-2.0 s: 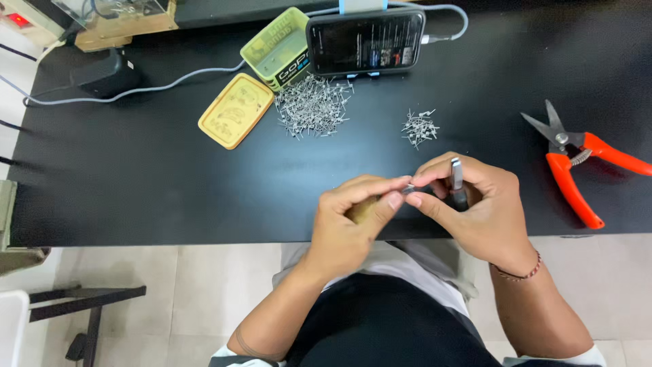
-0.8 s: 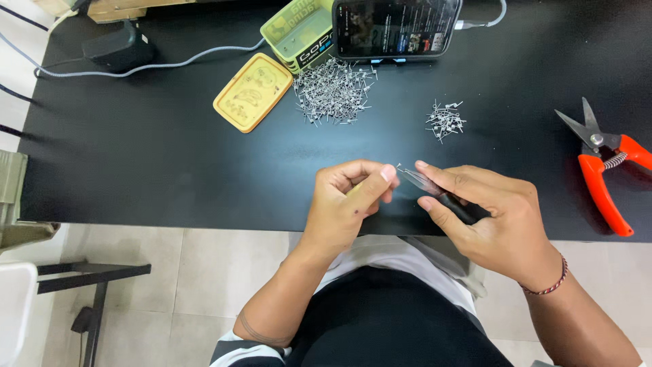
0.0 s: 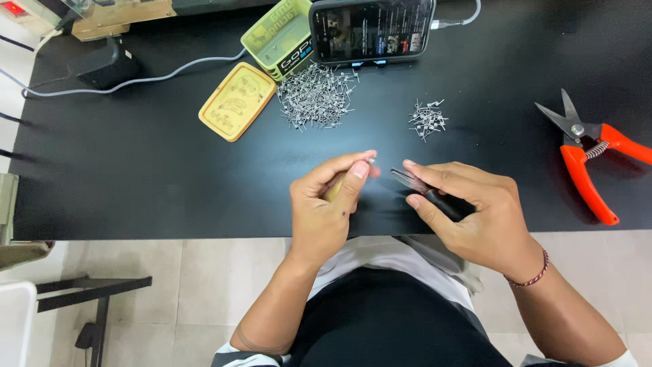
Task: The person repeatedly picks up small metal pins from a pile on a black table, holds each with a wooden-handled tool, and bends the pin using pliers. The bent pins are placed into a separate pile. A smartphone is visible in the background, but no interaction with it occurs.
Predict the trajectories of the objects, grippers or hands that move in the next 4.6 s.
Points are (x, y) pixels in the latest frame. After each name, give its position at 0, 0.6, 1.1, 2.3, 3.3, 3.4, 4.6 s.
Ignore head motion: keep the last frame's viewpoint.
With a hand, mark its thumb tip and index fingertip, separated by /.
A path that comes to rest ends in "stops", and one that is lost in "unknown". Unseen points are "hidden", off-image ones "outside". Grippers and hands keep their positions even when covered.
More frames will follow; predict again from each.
black-handled pliers: (430, 193) (420, 190) (418, 185) (425, 192) (433, 195) (435, 194) (465, 179)
wooden-handled tool: (337, 188) (342, 191) (342, 180) (349, 211) (353, 199) (356, 199) (343, 183)
small metal pin: (371, 161) (373, 163) (375, 152) (381, 169) (387, 172) (389, 172) (379, 156)
left hand: (364, 168)/(372, 157) (369, 179)/(373, 162) (367, 162)/(369, 144) (369, 179)/(375, 167) (385, 188)/(386, 171) (390, 190)/(381, 169) (368, 161)/(371, 150)
right hand: (410, 198)/(406, 167) (399, 194)/(397, 166) (402, 193)/(398, 163) (411, 198)/(404, 173) (415, 202)/(405, 175) (417, 200)/(407, 173) (450, 185)/(444, 161)

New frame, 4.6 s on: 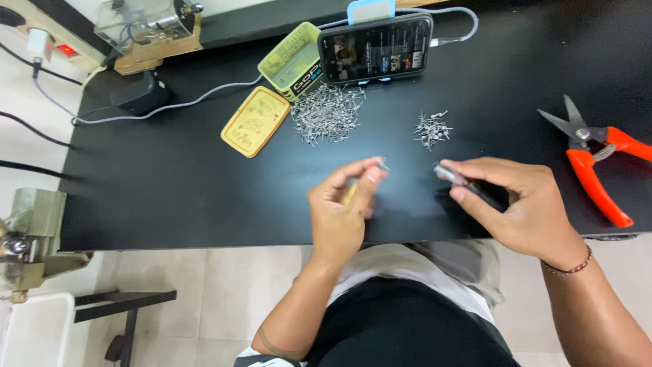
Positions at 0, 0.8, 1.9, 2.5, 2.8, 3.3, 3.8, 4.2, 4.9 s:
black-handled pliers: (467, 185) (469, 133) (505, 194) (430, 203) (427, 204) (425, 205) (431, 203) (422, 203) (428, 201)
wooden-handled tool: (350, 192) (329, 180) (393, 226) (344, 209) (349, 209) (352, 205) (338, 205) (345, 205) (352, 193)
small metal pin: hidden hidden (443, 197) (377, 178) (382, 183) (386, 181) (371, 177) (374, 178) (379, 170)
left hand: (373, 170)/(376, 161) (348, 169)/(343, 155) (426, 221)/(432, 197) (371, 187)/(376, 184) (372, 192)/(378, 185) (379, 186)/(376, 195) (360, 181)/(373, 173) (374, 195)/(373, 177) (374, 178)/(367, 166)
right hand: (453, 191)/(446, 168) (461, 138)/(462, 142) (443, 205)/(457, 202) (416, 210)/(408, 178) (410, 211)/(404, 182) (412, 214)/(405, 185) (414, 211)/(409, 181) (402, 207)/(398, 179) (416, 211)/(409, 183)

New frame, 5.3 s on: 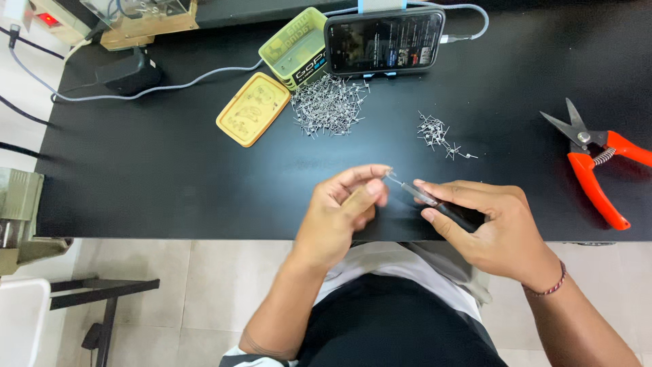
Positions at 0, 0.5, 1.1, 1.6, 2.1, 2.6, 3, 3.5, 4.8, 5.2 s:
black-handled pliers: (438, 205) (445, 202) (449, 202) (448, 205) (463, 209) (449, 203) (442, 209) (486, 264) (489, 159) (501, 194)
wooden-handled tool: (357, 208) (368, 199) (367, 203) (366, 207) (360, 209) (360, 221) (360, 231) (359, 248) (355, 200) (390, 228)
small metal pin: (392, 176) (401, 174) (407, 176) (403, 182) (403, 190) (399, 184) (397, 186) (390, 256) hidden hidden
small metal pin: (469, 156) (469, 156) (469, 156) (469, 156) (469, 156) (469, 156) (469, 156) (469, 156) hidden (440, 201)
left hand: (380, 184)/(384, 169) (388, 182)/(388, 167) (401, 184)/(402, 176) (398, 193)/(401, 177) (393, 192)/(400, 187) (391, 192)/(393, 183) (386, 190)/(398, 196) (383, 252)/(394, 242) (384, 194)/(385, 167) (424, 223)/(431, 197)
right hand: (425, 211)/(419, 185) (431, 208)/(422, 184) (434, 209)/(424, 185) (432, 211)/(422, 188) (446, 217)/(436, 187) (431, 207)/(427, 181) (426, 212)/(422, 187) (455, 268)/(453, 230) (470, 159)/(473, 157) (440, 208)/(456, 204)

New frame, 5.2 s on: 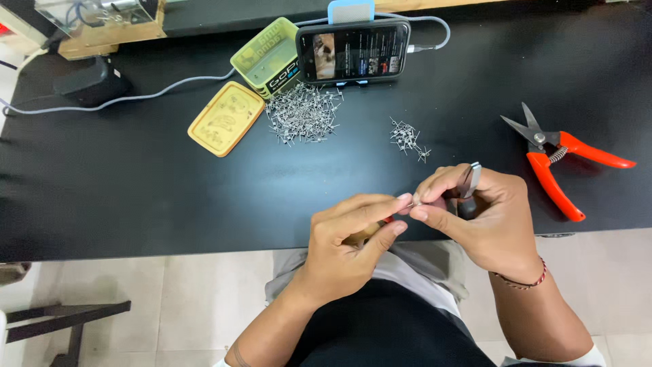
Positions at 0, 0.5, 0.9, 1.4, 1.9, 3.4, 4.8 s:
black-handled pliers: (468, 194) (417, 198) (414, 207) (410, 212) (416, 210) (406, 205) (411, 210)
wooden-handled tool: (367, 231) (330, 216) (330, 211) (332, 211) (323, 209) (343, 192) (348, 227)
small metal pin: (414, 203) (370, 185) (366, 186) (368, 189) (356, 185) (363, 174) (371, 191)
left hand: (399, 224)/(404, 199) (361, 191)/(364, 184) (357, 194)/(362, 187) (360, 195)/(365, 203) (347, 189)/(348, 178) (352, 180)/(358, 170) (361, 201)/(371, 192)
right hand: (413, 209)/(427, 205) (405, 215)/(405, 189) (394, 212)/(389, 187) (394, 217)/(387, 193) (399, 216)/(394, 189) (394, 213)/(387, 186) (397, 216)/(388, 194)

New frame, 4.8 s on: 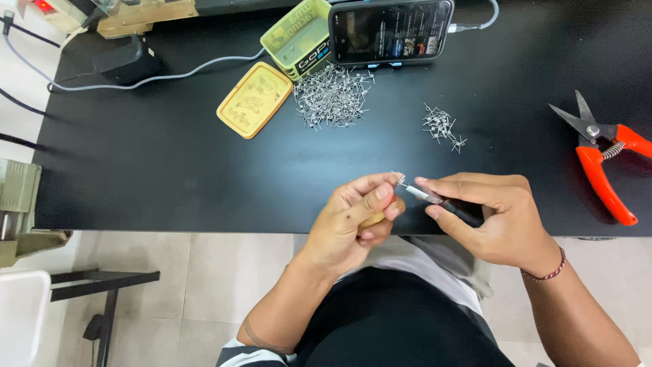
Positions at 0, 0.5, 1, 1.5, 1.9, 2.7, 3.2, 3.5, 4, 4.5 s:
black-handled pliers: (443, 203) (450, 199) (501, 154) (485, 147) (488, 201) (451, 196) (445, 204) (443, 208) (447, 205) (440, 205)
wooden-handled tool: (375, 216) (366, 195) (328, 164) (348, 180) (400, 212) (367, 202) (366, 203) (366, 204) (364, 202) (360, 201)
small metal pin: hidden hidden hidden hidden (446, 171) (404, 178) (402, 180) (405, 183) (402, 179) (397, 181)
left hand: (390, 190)/(401, 182) (397, 178)/(403, 173) (347, 152)/(321, 103) (372, 172)/(364, 142) (435, 201)/(438, 171) (398, 187)/(395, 168) (396, 191)/(397, 182) (398, 194)/(398, 187) (394, 187)/(397, 180) (388, 188)/(387, 195)
right hand: (428, 208)/(419, 185) (435, 207)/(428, 180) (488, 156)/(499, 161) (476, 149)/(479, 145) (456, 170)/(453, 175) (443, 208)/(440, 180) (426, 207)/(422, 181) (428, 217)/(418, 188) (427, 208)/(427, 185) (426, 212)/(421, 187)

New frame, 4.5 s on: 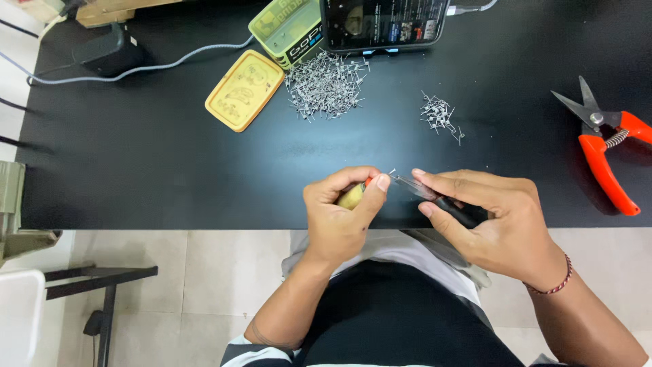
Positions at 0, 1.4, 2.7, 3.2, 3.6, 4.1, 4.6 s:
black-handled pliers: (437, 198) (430, 190) (447, 195) (446, 194) (448, 194) (454, 191) (449, 191)
small metal pin: (392, 173) (384, 157) (400, 171) (401, 169) (404, 170) (397, 164) (402, 168)
left hand: (382, 180)/(382, 188) (376, 166)/(375, 151) (394, 185)/(400, 171) (393, 183)/(395, 169) (402, 186)/(400, 167) (388, 169)/(387, 161) (393, 177)/(397, 168)
right hand: (422, 205)/(417, 179) (417, 197)/(414, 173) (432, 202)/(424, 177) (432, 199)/(423, 177) (433, 201)/(426, 176) (437, 199)/(432, 171) (431, 195)/(430, 172)

